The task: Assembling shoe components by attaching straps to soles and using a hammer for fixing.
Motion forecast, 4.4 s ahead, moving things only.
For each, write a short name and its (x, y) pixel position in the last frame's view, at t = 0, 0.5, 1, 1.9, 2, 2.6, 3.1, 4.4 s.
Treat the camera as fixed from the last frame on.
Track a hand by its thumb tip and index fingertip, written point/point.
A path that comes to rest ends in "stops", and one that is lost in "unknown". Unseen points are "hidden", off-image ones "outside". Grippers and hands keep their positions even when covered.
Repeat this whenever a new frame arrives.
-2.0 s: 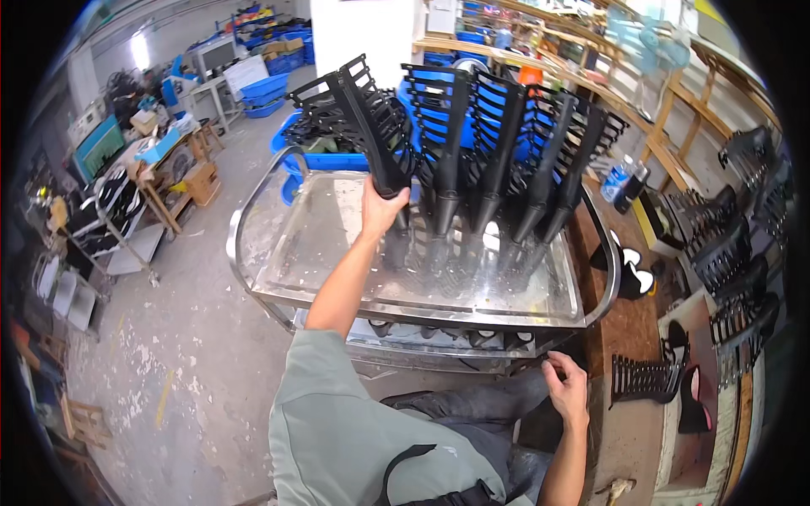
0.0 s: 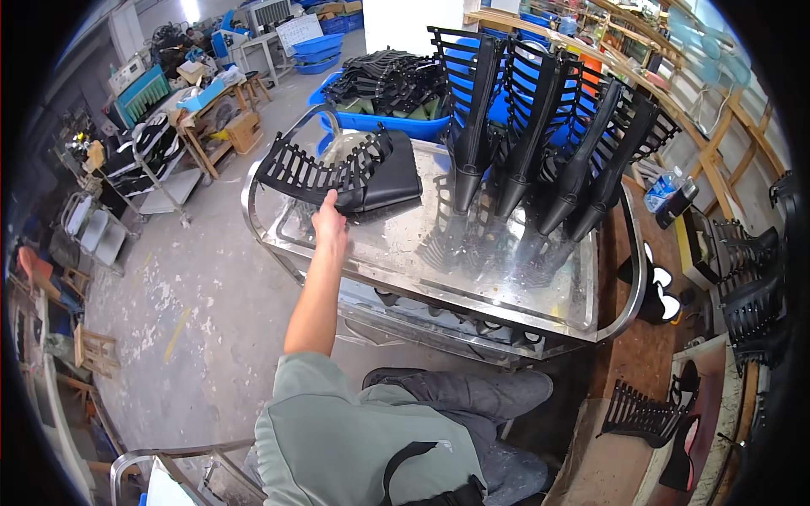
black strappy wedge boot: (348, 175) (421, 104) (464, 150) stops
black strappy boot upper: (648, 412) (648, 412) (648, 412) (608, 410) (608, 407) (534, 473) (523, 464) outside
black strappy boot upper: hidden hidden (694, 491) (647, 487) (651, 473) (648, 420) stops
black wedge sole: (681, 453) (681, 453) (681, 453) (681, 453) (681, 453) (681, 453) (678, 466) (597, 478)
left hand: (334, 191)/(335, 196) (438, 145)/(406, 116) (545, 239)/(542, 213) (650, 376)/(651, 372) (633, 385)/(631, 381) (545, 473)/(583, 468) (540, 460)/(566, 451) (616, 442)/(617, 418)

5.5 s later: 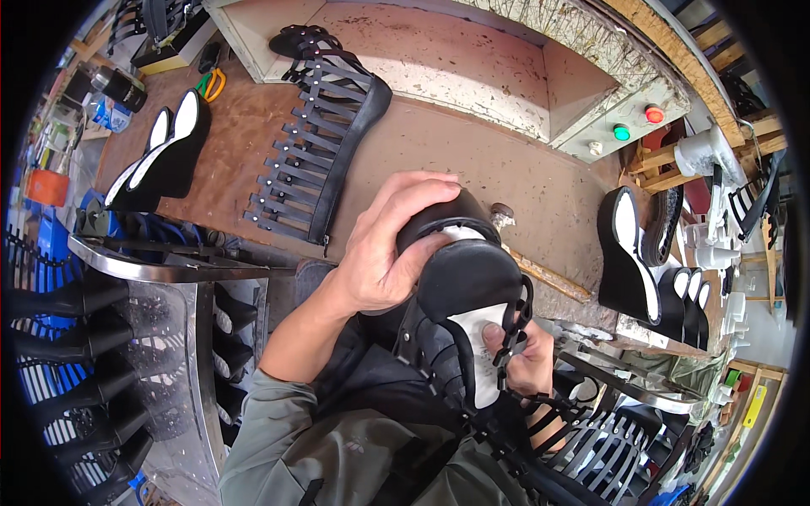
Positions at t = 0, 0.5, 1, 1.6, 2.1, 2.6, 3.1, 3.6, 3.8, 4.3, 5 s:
black strappy boot upper: (487, 398) (486, 402) (486, 405) (484, 407) (484, 408) (495, 405) (503, 411) (494, 422) (498, 427) (506, 418) (530, 396)
black wedge sole: (449, 225) (449, 237) (446, 241) (445, 246) (452, 252) (440, 257) (465, 269) (440, 268) (426, 276) (462, 265) (411, 250)
left hand: (444, 248)/(451, 186) (464, 320)/(459, 201) (453, 339)/(453, 204) (456, 313)/(452, 204) (457, 302)/(465, 218) (460, 294)/(466, 221) (461, 329)/(493, 233) (457, 314)/(466, 242) (466, 311)/(471, 248) (471, 320)/(486, 209) (414, 249)/(395, 224)
right hand: (482, 335)/(484, 326) (481, 337)/(485, 330) (482, 348)/(485, 340) (481, 342)/(481, 336) (480, 350)/(478, 328) (472, 336)/(476, 331) (487, 340)/(489, 330) (480, 355)/(470, 330) (463, 348)/(464, 335) (487, 341)/(482, 330) (522, 363)/(497, 343)

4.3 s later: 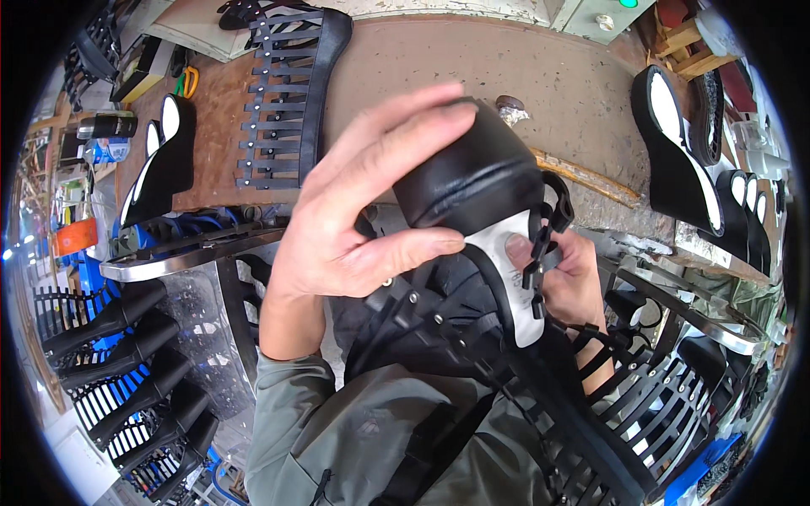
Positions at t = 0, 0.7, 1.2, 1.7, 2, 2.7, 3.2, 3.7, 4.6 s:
black strappy boot upper: (534, 364) (570, 330) (619, 144) (644, 282) (503, 492) (478, 487) (464, 486) (463, 488) (497, 494)
black wedge sole: (466, 171) (376, 149) (412, 277) (465, 265) (402, 412) (385, 393) (374, 408) (382, 433) (421, 433)
left hand: (457, 234)/(430, 80) (371, 159)/(334, 136) (411, 314)/(343, 293) (387, 337)/(364, 316) (380, 443)/(423, 336) (376, 397)/(379, 339) (372, 456)/(385, 361) (380, 474)/(401, 398) (437, 490)/(433, 406)
right hand: (517, 260)/(509, 247) (565, 285)/(535, 261) (614, 218)/(600, 167) (582, 217)/(569, 177) (474, 462)/(466, 419) (444, 461)/(419, 433) (431, 415)/(441, 408) (441, 432)/(441, 416) (460, 419)/(469, 402)

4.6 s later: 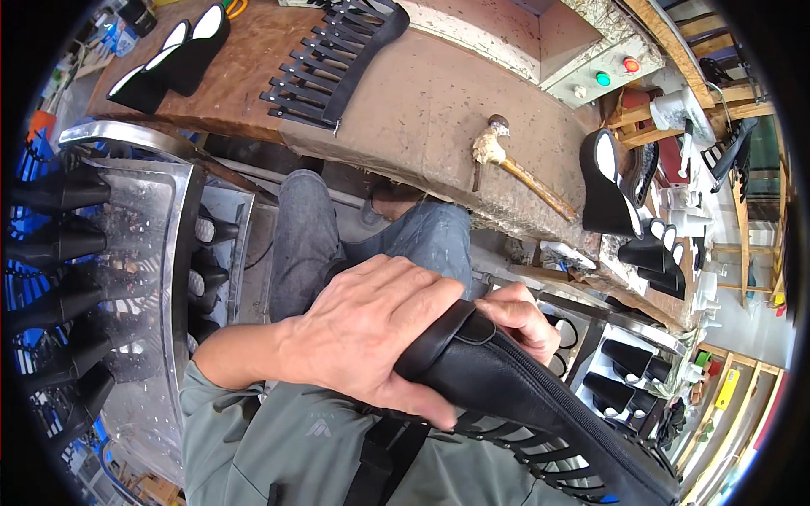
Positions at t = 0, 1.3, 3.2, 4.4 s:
black strappy boot upper: (519, 398) (509, 295) (512, 181) (236, 354)
black wedge sole: (428, 342) (372, 309) (386, 279) (413, 297)
left hand: (446, 416)/(462, 285) (409, 334)/(429, 199) (410, 209)/(424, 184) (365, 213)/(383, 182)
right hand: (461, 332)/(477, 304) (438, 301)/(434, 264) (494, 205)/(461, 199) (429, 378)/(460, 311)

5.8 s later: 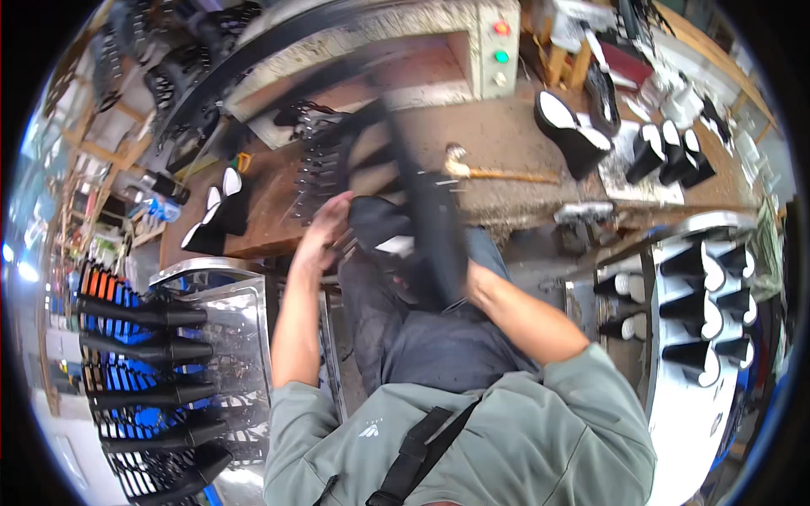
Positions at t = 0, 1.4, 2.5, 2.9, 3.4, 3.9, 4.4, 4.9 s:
black strappy boot upper: (361, 139) (478, 357) (457, 319) (482, 306) (473, 326) (434, 329) (442, 333) (436, 343)
black wedge sole: (411, 253) (405, 275) (342, 302) (371, 298) (365, 326) (357, 337) (360, 331) (350, 325)
black wedge sole: (572, 134) (572, 134) (359, 71) (350, 89) stops
wooden-handled hammer: (494, 173) (494, 173) (494, 173) (482, 178) (423, 242) (439, 266) (453, 281) (451, 265)
left hand: (347, 208)/(358, 196) (422, 237)/(464, 215) (308, 308)/(324, 291) (336, 284)/(371, 266) (331, 304)/(374, 261) (330, 300)/(369, 276) (328, 275)/(372, 246) (341, 248)/(375, 237)
right hand: (416, 237)/(393, 249) (418, 239)/(432, 185) (419, 78)/(424, 66) (478, 185)/(453, 170) (401, 209)/(386, 203) (394, 298)/(381, 281) (393, 287)/(392, 257) (409, 284)/(399, 278)

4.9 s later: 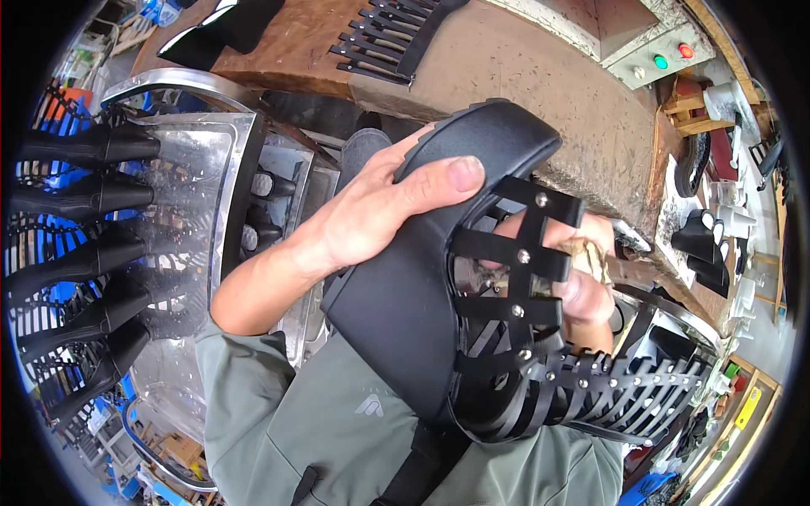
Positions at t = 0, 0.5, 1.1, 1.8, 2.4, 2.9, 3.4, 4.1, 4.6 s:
black strappy boot upper: (551, 373) (554, 365) (544, 357) (547, 396) (528, 257) (562, 334) (555, 378) (593, 209) (569, 203)
black wedge sole: (411, 272) (400, 271) (396, 281) (420, 273) (403, 269) (417, 312) (425, 324) (410, 285) (412, 279)
wooden-handled hammer: (582, 263) (580, 316) (571, 307) (597, 345) (510, 333) hidden hidden (572, 233) (566, 330)
left hand: (482, 160)/(493, 153) (444, 152)/(458, 154) (420, 148)/(447, 144) (430, 275)/(455, 138) (410, 305)/(401, 225) (423, 352)/(440, 265) (415, 369)/(440, 299) (513, 164)/(505, 186) (485, 149)/(475, 187)
right hand: (565, 286)/(525, 246) (562, 353)/(519, 327) (538, 333)/(518, 315) (534, 365)/(546, 297) (505, 253)/(479, 242) (492, 225)/(467, 211) (524, 197)/(498, 180) (587, 264)/(541, 225) (532, 347)/(529, 307)

